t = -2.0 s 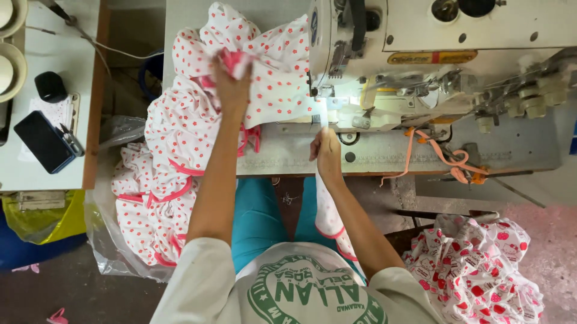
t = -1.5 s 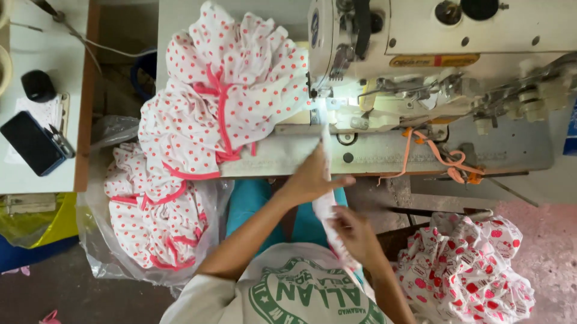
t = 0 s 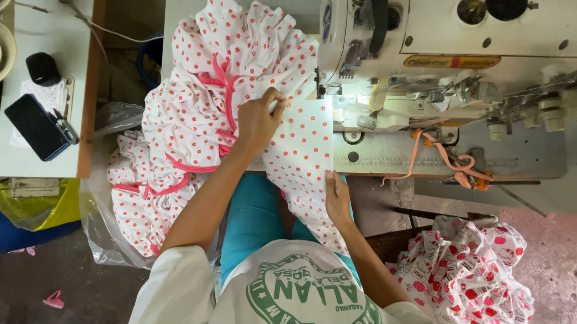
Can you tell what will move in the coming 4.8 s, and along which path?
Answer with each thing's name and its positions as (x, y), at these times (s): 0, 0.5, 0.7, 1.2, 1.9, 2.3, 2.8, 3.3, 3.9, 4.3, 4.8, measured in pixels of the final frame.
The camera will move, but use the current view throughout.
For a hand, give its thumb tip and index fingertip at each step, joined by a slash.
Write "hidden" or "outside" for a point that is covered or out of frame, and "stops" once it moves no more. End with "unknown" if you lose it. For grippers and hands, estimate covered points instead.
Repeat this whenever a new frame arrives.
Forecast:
white pink-dotted garment with pink trim: (302, 155) (294, 138) (288, 126) (291, 124) (284, 118) (287, 118) (284, 130) (274, 98) (279, 92) (273, 99) (273, 99)
white pink-dotted garment with pink trim: hidden hidden hidden hidden hidden hidden hidden hidden (361, 235) (316, 226) (321, 189)
left hand: (286, 103)/(280, 101) (289, 63)/(277, 66) (292, 34)/(277, 39) (271, 154)/(262, 143) (242, 67)/(238, 73) (282, 152)/(249, 125) (235, 131)/(229, 133) (234, 74)/(227, 79) (238, 73)/(218, 63) (338, 190)/(337, 168) (305, 152)/(303, 146)
right hand: (329, 174)/(323, 189) (321, 151)/(320, 168) (322, 151)/(321, 169) (326, 135)/(315, 137) (325, 165)/(312, 176) (328, 135)/(318, 148) (331, 177)/(322, 195) (327, 169)/(318, 187) (357, 195)/(355, 189) (318, 267)/(315, 232) (334, 150)/(338, 147)

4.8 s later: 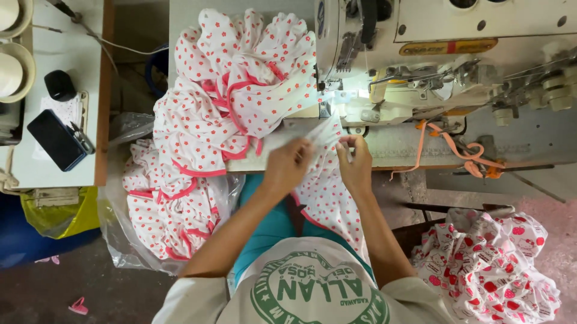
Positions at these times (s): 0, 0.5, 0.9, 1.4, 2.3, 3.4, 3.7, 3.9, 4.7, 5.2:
white pink-dotted garment with pink trim: (327, 184) (328, 186) (307, 160) (315, 155) (298, 112) (295, 124) (299, 120) (296, 127) (294, 98) (277, 65)
left hand: (309, 149)/(308, 144) (309, 146)/(308, 144) (281, 115)/(277, 118) (293, 109)/(285, 109) (281, 26)/(261, 34) (257, 78)/(251, 86) (292, 152)/(260, 130) (268, 152)/(258, 149) (266, 73)/(252, 78) (229, 29)/(217, 36)
right hand: (339, 145)/(343, 143) (345, 142)/(346, 137) (346, 173)/(326, 171) (340, 168)/(331, 178) (326, 145)/(327, 162) (330, 146)/(324, 146) (332, 128)/(322, 137) (331, 135)/(325, 143) (336, 170)/(327, 189) (336, 118)/(324, 130)

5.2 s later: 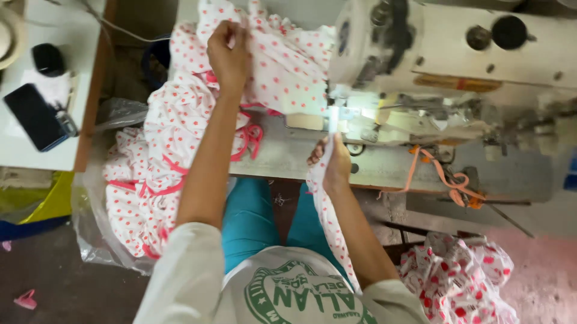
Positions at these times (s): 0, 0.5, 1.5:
white pink-dotted garment with pink trim: (284, 74) (288, 87) (288, 87)
white pink-dotted garment with pink trim: (326, 205) (317, 219) (349, 202)
bunch of pink-dotted white garments: (179, 121) (162, 142) (131, 151)
left hand: (241, 31)/(227, 37) (206, 90)/(168, 70) (162, 156)/(160, 160)
right hand: (336, 134)/(323, 144) (333, 178)/(325, 184) (357, 239)/(361, 244)

